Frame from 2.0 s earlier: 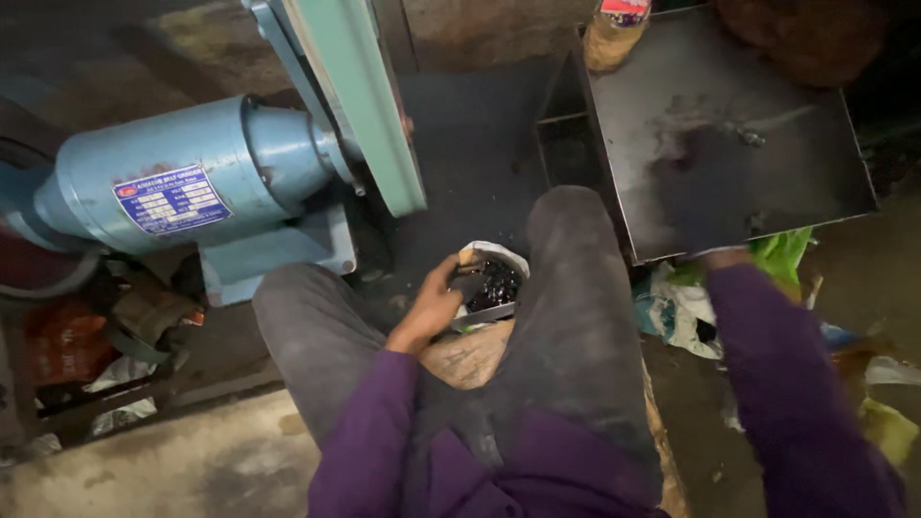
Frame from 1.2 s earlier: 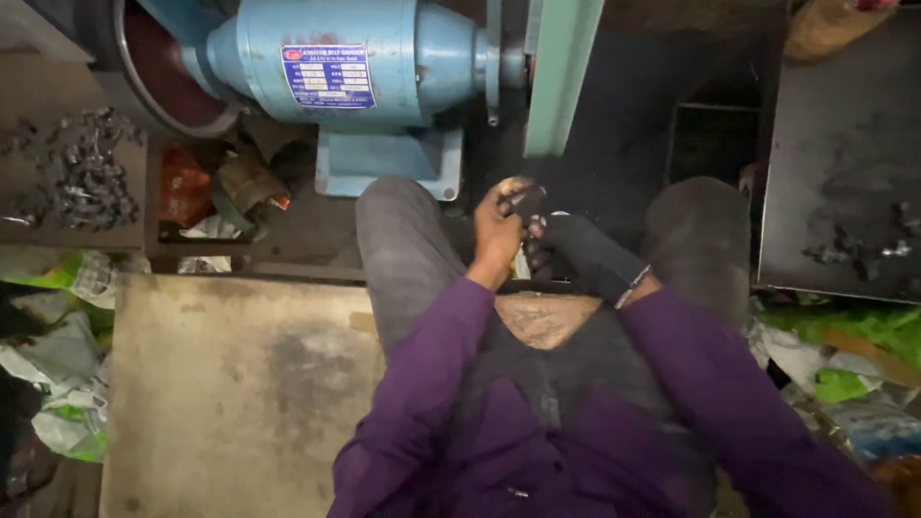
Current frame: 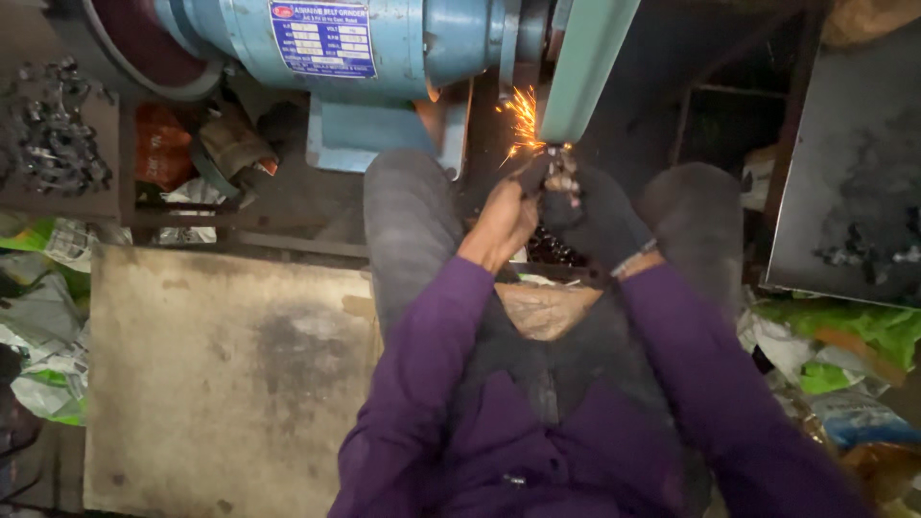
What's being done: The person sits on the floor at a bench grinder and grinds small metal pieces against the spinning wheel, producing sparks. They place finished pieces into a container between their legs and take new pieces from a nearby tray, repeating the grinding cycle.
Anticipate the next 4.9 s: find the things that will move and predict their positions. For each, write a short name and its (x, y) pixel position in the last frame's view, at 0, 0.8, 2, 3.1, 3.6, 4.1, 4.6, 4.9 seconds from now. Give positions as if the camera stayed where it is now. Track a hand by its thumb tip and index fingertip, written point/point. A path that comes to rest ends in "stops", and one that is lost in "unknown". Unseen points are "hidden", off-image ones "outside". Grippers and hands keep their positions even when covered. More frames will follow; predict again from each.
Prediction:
small metal piece: (555, 154) (575, 150) (559, 182) hidden hidden hidden hidden hidden
left hand: (540, 160)/(563, 156) (563, 195)/(572, 160) (527, 189)/(541, 168) (600, 316)/(582, 255) (492, 273)/(480, 209) (565, 279)/(570, 213) (591, 272)/(583, 214) (577, 278)/(570, 216)
right hand: (563, 164)/(560, 169) (591, 149)/(578, 154) (557, 185)/(560, 174) (787, 353)/(677, 293) (714, 370)/(613, 362) (663, 276)/(665, 232) (670, 294)/(633, 255) (663, 293)/(612, 275)

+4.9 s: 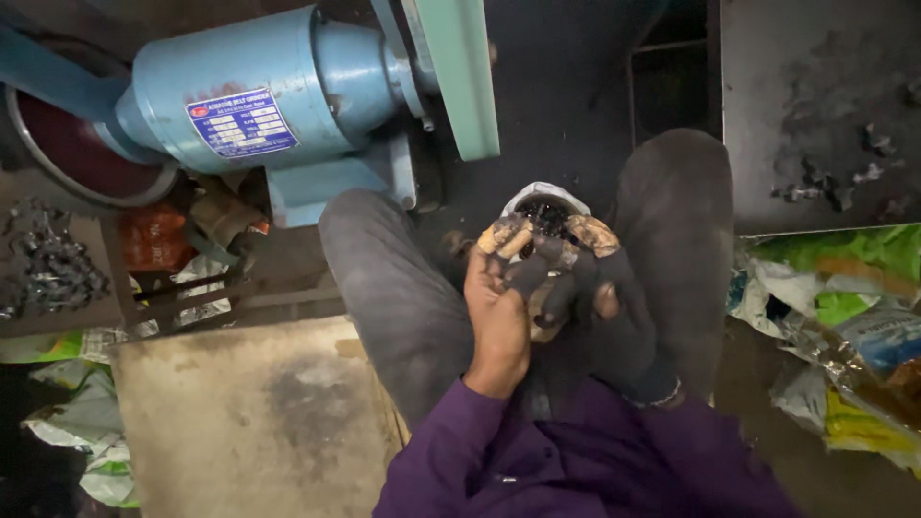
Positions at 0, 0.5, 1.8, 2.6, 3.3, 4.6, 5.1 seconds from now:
small metal piece: (793, 193) (793, 193) (793, 193) (569, 158) (502, 163) (504, 183) (514, 152)
left hand: (533, 279)/(511, 222) (500, 285)/(472, 235) (517, 291)/(487, 244) (492, 219)/(503, 195) (491, 204)/(495, 173) (487, 201)/(496, 179) (512, 190)/(514, 152)
right hand: (604, 280)/(558, 271) (661, 267)/(591, 279) (687, 283)/(692, 246) (601, 174)/(600, 152) (506, 178)/(498, 186) (510, 202)/(508, 183) (528, 149)/(516, 155)

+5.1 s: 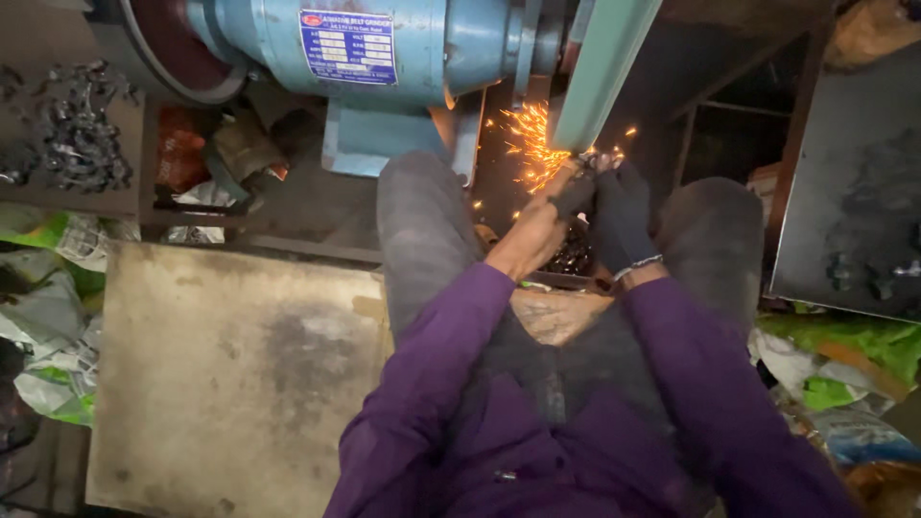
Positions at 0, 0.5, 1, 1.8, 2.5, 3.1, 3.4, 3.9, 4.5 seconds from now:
small metal piece: (587, 160) (568, 175) (573, 185) hidden hidden hidden hidden hidden hidden
small metal piece: (839, 270) (839, 270) (839, 270) (855, 261) (558, 178) (566, 169) (570, 167) (565, 194) (576, 163)
left hand: (573, 195)/(585, 160) (555, 181)/(561, 171) (544, 194)/(558, 172) (553, 258)/(572, 222) (537, 204)/(546, 179) (548, 197)/(561, 165) (550, 178)/(571, 171) (546, 195)/(562, 179) (557, 185)/(572, 165)
right hand: (603, 160)/(587, 163) (563, 193)/(554, 199) (579, 180)/(580, 174) (831, 258)/(859, 244) (569, 195)/(555, 201) (572, 192)/(575, 181) (580, 174)/(574, 183) (574, 207)/(571, 185) (594, 175)/(581, 177)

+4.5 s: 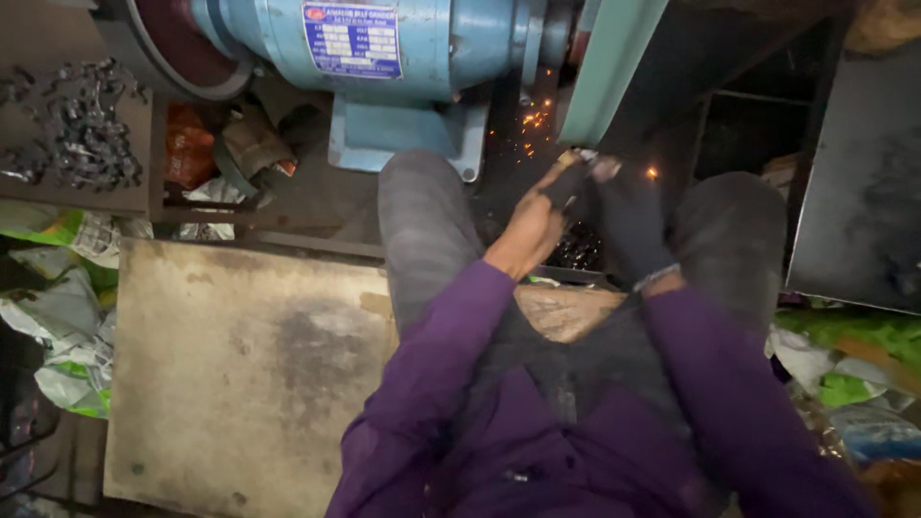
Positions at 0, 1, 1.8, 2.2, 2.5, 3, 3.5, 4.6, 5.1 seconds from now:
small metal piece: hidden hidden outside (586, 178) (558, 202) (576, 160) (576, 181) (597, 151) (581, 159)
left hand: (566, 179)/(582, 158) (574, 178)/(588, 154) (555, 254)/(574, 217) (556, 199)/(567, 162) (537, 208)/(549, 166) (557, 193)/(569, 177) (567, 173)/(580, 166) (580, 191)/(589, 160) (558, 193)/(568, 176)
right hand: (605, 168)/(591, 170) (615, 136)/(598, 143) outside (603, 185)/(600, 181) (560, 219)/(554, 227) (583, 176)/(573, 182) (572, 196)/(565, 194) (615, 153)/(601, 153) (576, 190)/(572, 196)

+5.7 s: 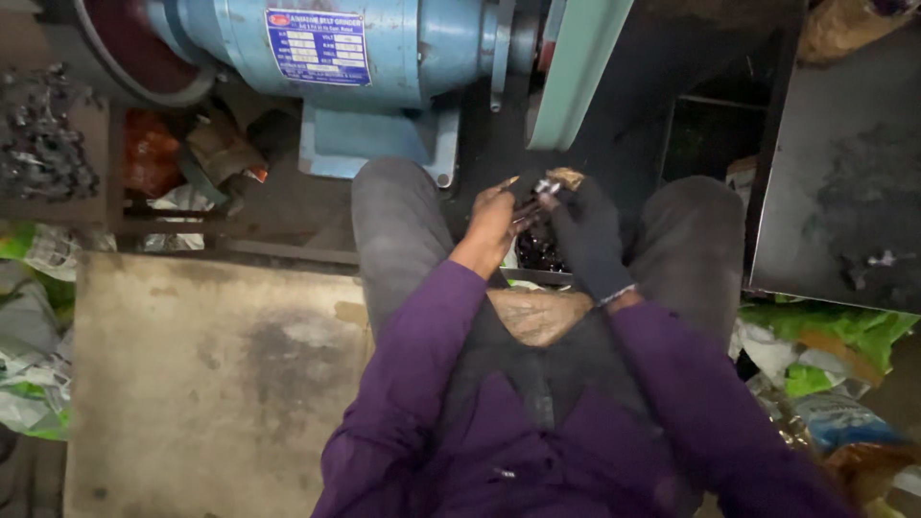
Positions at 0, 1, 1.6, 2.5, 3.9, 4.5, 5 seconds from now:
small metal piece: hidden outside (593, 196) (557, 167) (579, 162) (543, 164) (553, 192)
left hand: (518, 194)/(532, 175) (514, 273)/(535, 236) (531, 196)/(534, 173) (530, 205)/(536, 176) (557, 200)/(563, 163) (529, 182)/(543, 175) (515, 196)/(528, 174)
right hand: (551, 191)/(558, 178) outside (564, 187)/(585, 186) (554, 190)/(553, 174) (587, 168)/(573, 175) (539, 190)/(532, 205) (547, 194)/(553, 180)

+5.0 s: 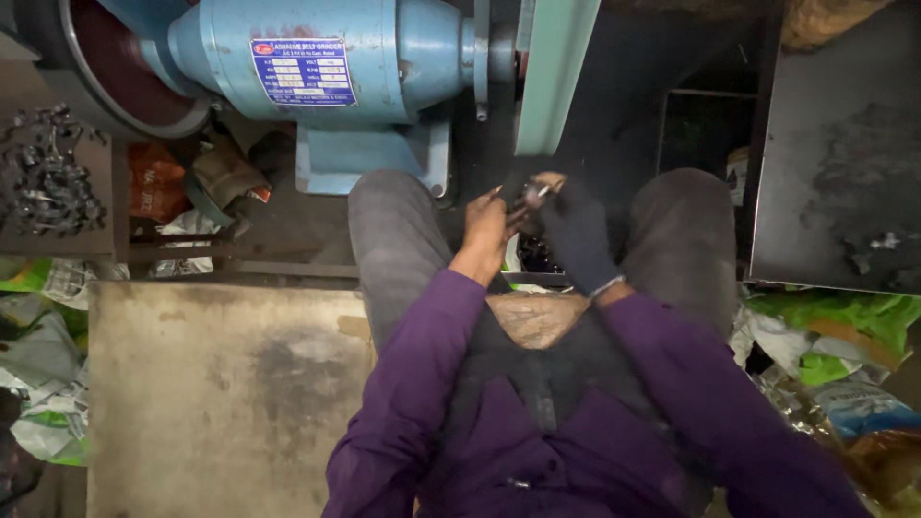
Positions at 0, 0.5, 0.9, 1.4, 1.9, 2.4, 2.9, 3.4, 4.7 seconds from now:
small metal piece: (859, 262) (859, 252) (860, 244) (679, 230) (524, 219) (544, 170) (544, 170) (552, 196) (541, 187)
left hand: (507, 199)/(518, 177) (541, 265)/(579, 224) (534, 267)/(562, 226) (548, 230)/(561, 216) (505, 218)/(513, 194) (522, 210)/(531, 188) (527, 191)/(549, 178) (542, 222)/(558, 189) (521, 203)/(543, 184)
right hand: (534, 196)/(539, 182) (635, 173)/(625, 167) (849, 245)/(873, 228) (714, 208)/(756, 176) (532, 254)/(525, 239) (551, 178)/(539, 186) (553, 186)/(549, 203) (555, 223)/(536, 211) (546, 203)/(530, 207)

